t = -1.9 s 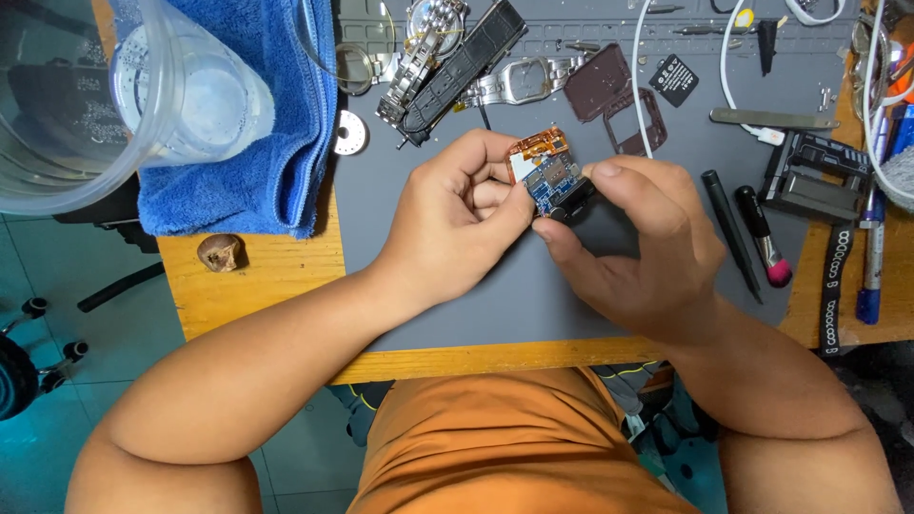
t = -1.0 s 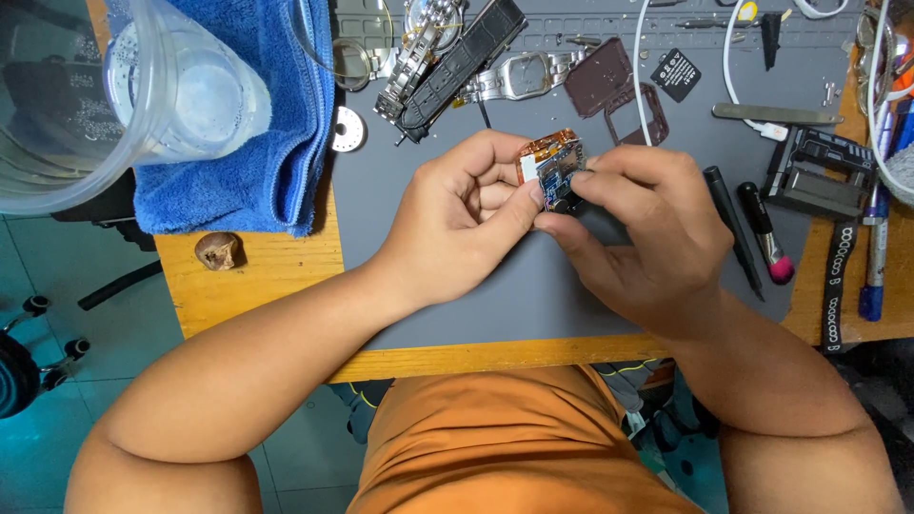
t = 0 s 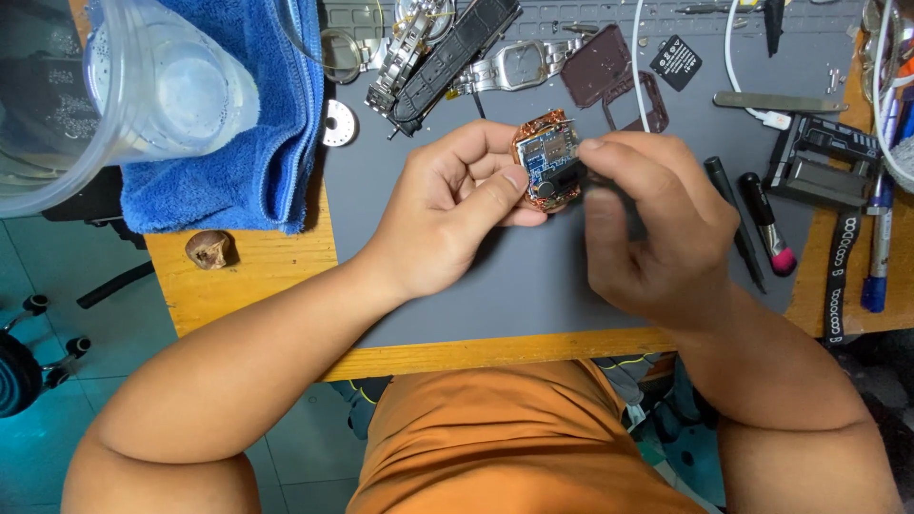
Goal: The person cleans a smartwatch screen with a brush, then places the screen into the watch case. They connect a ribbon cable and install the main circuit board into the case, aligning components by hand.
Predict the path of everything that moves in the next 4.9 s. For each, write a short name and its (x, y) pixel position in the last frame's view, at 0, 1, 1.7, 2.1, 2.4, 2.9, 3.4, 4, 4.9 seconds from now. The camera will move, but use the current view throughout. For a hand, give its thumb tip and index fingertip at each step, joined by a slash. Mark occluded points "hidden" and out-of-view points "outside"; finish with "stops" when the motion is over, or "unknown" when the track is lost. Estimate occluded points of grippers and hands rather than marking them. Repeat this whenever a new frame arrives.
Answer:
left hand: (523, 172)/(546, 152) (528, 165)/(533, 168) (529, 167)/(535, 170) (527, 167)/(533, 174) (529, 167)/(531, 178) (524, 161)/(533, 169) (498, 120)/(530, 156) (509, 134)/(531, 168) (507, 127)/(534, 162)
right hand: (604, 189)/(592, 149) (577, 192)/(559, 171) (566, 188)/(560, 162) (566, 199)/(562, 166) (569, 203)/(566, 164) (561, 192)/(560, 166) (565, 188)/(562, 170) (570, 190)/(567, 177) (589, 195)/(585, 183)

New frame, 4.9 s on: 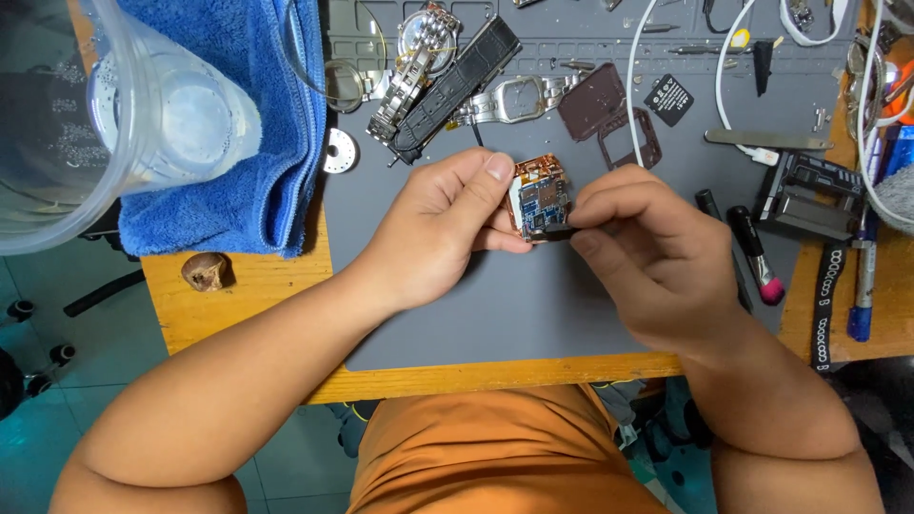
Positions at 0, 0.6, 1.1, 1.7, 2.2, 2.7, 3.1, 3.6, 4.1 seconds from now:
blue circuit board: (544, 206) (562, 212) (622, 214) (623, 225) (588, 213) (554, 241) (551, 220) (546, 212) (542, 217)
white screen panel with ribbon cable: (518, 201) (527, 196) (534, 195) (533, 193) (533, 190) (537, 189) (543, 187) stops
left hand: (504, 166)/(530, 197) (497, 157)/(526, 189) (500, 153)/(526, 193) (505, 161)/(518, 188) (512, 172)/(520, 191) (528, 190)/(529, 188) stops
right hand: (583, 232)/(579, 221) (648, 221)/(649, 178) (698, 208)/(693, 121) (682, 224)/(680, 167) (634, 242)/(651, 171) (577, 283)/(616, 213) (579, 254)/(615, 153) (573, 224)/(611, 152) (580, 219)/(595, 177)

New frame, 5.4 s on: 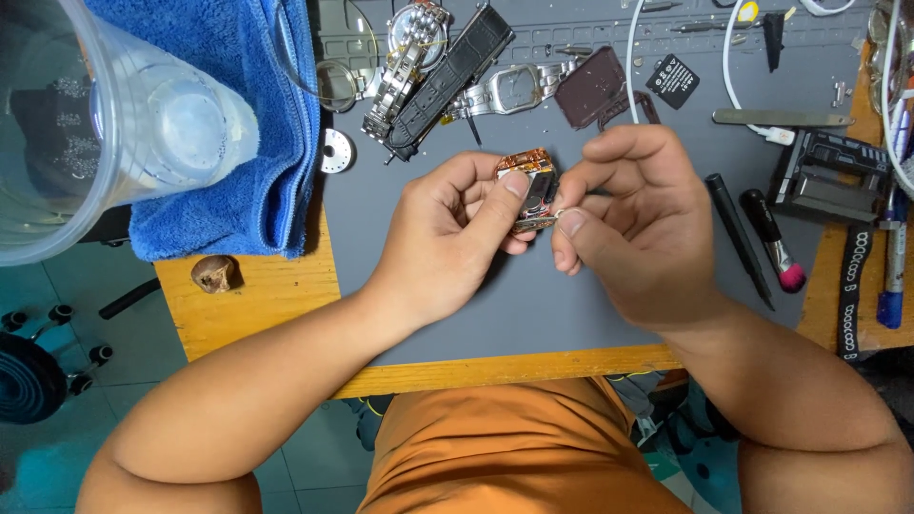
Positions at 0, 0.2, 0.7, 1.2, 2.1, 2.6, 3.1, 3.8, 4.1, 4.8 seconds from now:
blue circuit board: (536, 203) (537, 204) (535, 212) (550, 210) (560, 229) (569, 208) (538, 218) (554, 216) (564, 218) (583, 210)
white screen panel with ribbon cable: hidden hidden (536, 178) (533, 187) (530, 183) (530, 190) (524, 186) (524, 183) (524, 180) (519, 188)
left hand: (518, 182)/(530, 187) (522, 184)/(530, 189) (520, 184)/(535, 185) (515, 179)/(530, 180) (513, 183)/(531, 173) (513, 185)/(538, 176) (509, 190)/(540, 177) (514, 202)/(535, 168) (512, 202)/(530, 168) (515, 194)/(523, 172)
right hand: (568, 214)/(591, 159) (566, 215)/(590, 162) (567, 224)/(597, 171) (597, 210)/(641, 173) (581, 233)/(622, 192) (601, 207)/(618, 173) (569, 216)/(581, 191) (588, 214)/(633, 161) (601, 209)/(644, 138) (628, 203)/(690, 136)

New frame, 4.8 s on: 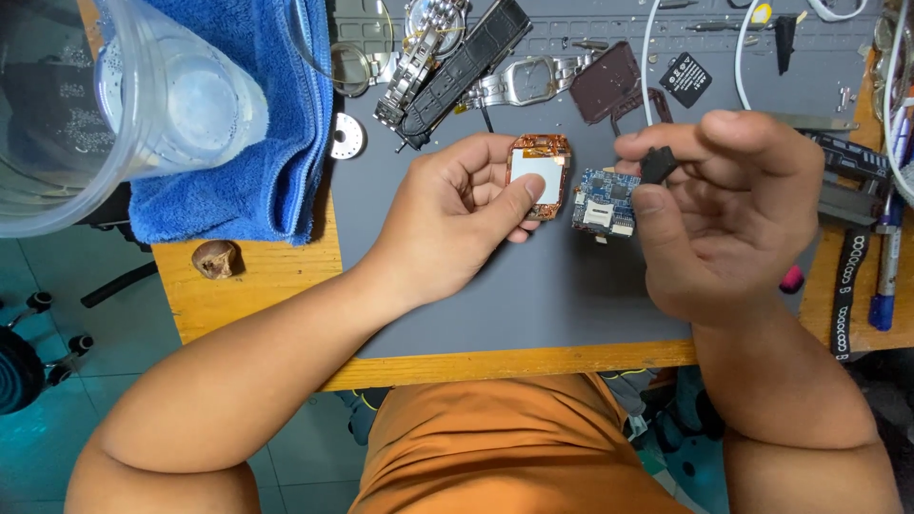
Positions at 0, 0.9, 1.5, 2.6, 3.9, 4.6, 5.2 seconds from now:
copper smartwatch case: (538, 177) (550, 190) (553, 192) (552, 187) (563, 199) stops
blue circuit board: (607, 201) (565, 219) (560, 211) (568, 213) (568, 214) (566, 203) (565, 202)
left hand: (536, 184)/(543, 163) (539, 193)/(558, 173) (528, 184)/(558, 177) (533, 190)/(555, 170) (536, 199)/(573, 180) stops
right hand: (652, 195)/(722, 129) (598, 217)/(644, 181) (596, 219)/(652, 174) (600, 219)/(643, 166) (609, 201)/(653, 129) (607, 199)/(654, 126) (601, 206)/(651, 152)

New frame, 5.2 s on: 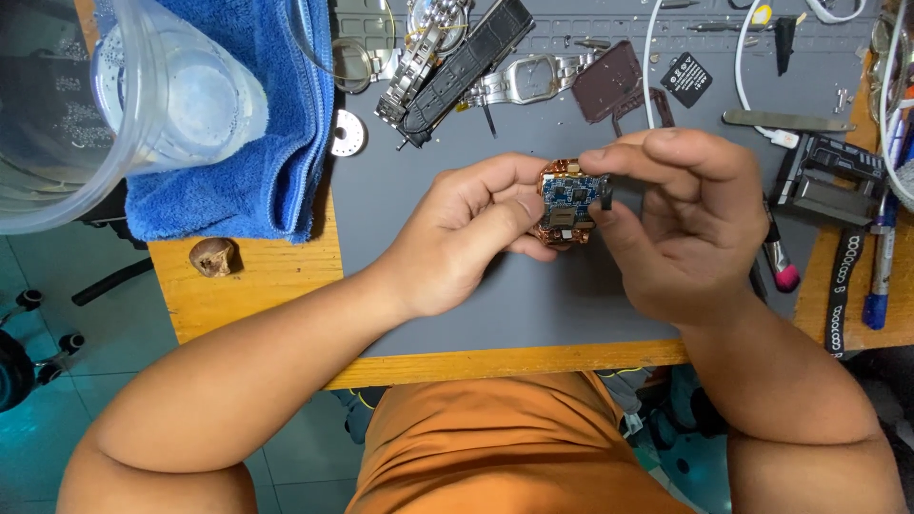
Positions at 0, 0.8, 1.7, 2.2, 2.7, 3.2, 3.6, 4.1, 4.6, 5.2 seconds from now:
copper smartwatch case: (567, 203) (557, 196) (566, 198) (566, 198) (566, 200) (567, 200) (569, 202) (571, 205) (563, 192) (561, 184)
blue circuit board: (570, 201) (556, 199) (558, 204) (560, 202) (560, 203) (562, 204) (563, 206) (564, 207) (560, 197) (557, 188)
left hand: (541, 200)/(574, 184) (551, 207)/(564, 185) (561, 209)/(581, 180) (562, 208)/(579, 178) (558, 209)/(579, 179) (559, 209)/(578, 183) (562, 209)/(580, 182) (563, 212)/(583, 185) (554, 203)/(574, 176) (549, 200)/(568, 161)
right hand: (606, 205)/(658, 151) (642, 178)/(676, 123) (609, 188)/(673, 145) (611, 187)/(667, 147) (614, 183)/(656, 151) (617, 183)/(644, 159) (619, 187)/(642, 160) (621, 192)/(652, 171) (618, 201)/(669, 166) (584, 209)/(605, 189)

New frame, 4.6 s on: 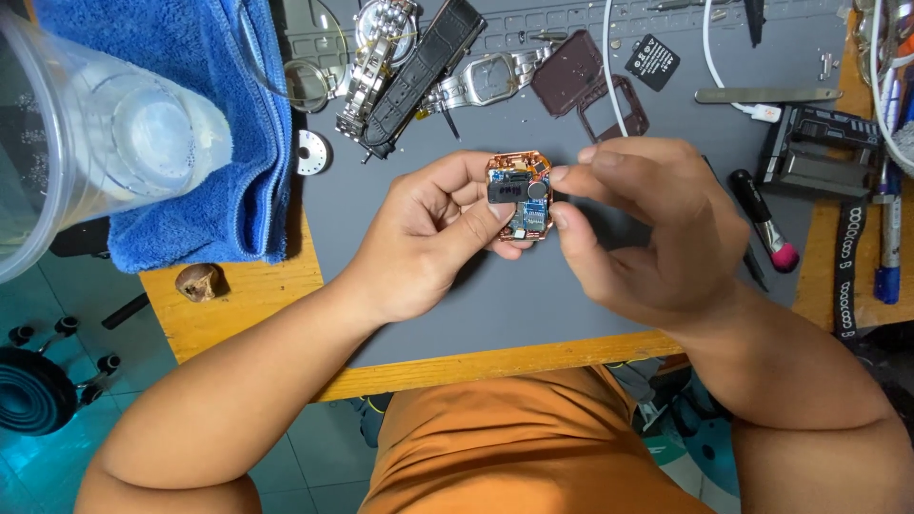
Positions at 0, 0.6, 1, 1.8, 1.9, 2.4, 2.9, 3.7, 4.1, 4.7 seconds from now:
copper smartwatch case: (518, 196) (515, 188) (516, 188) (519, 190) (514, 185) (501, 189) (503, 197) (503, 196) (498, 197) (497, 186)
blue circuit board: (520, 200) (517, 191) (517, 191) (642, 251) (665, 228) (569, 298) (574, 297) (574, 297) (574, 297) (592, 290)
white screen panel with ribbon cable: hidden hidden hidden (508, 199) (501, 195) (489, 209) (487, 213) (674, 61) (715, 37) (725, 52)
left hand: (507, 208)/(530, 177) (501, 206)/(521, 163) (505, 203)/(517, 170) (495, 208)/(521, 176) (497, 203)/(518, 167) (496, 195)/(502, 182) (501, 207)/(504, 190) (493, 193)/(513, 184) (501, 195)/(510, 183) (494, 181)/(498, 181)
right hand: (571, 201)/(608, 164) (536, 213)/(556, 191) (537, 210)/(571, 165) (688, 234)/(679, 184) (722, 226)/(713, 169) (562, 314)/(560, 265) (522, 186)/(540, 182) (726, 45)/(734, 52) (746, 29)/(766, 68) (604, 297)/(599, 278)

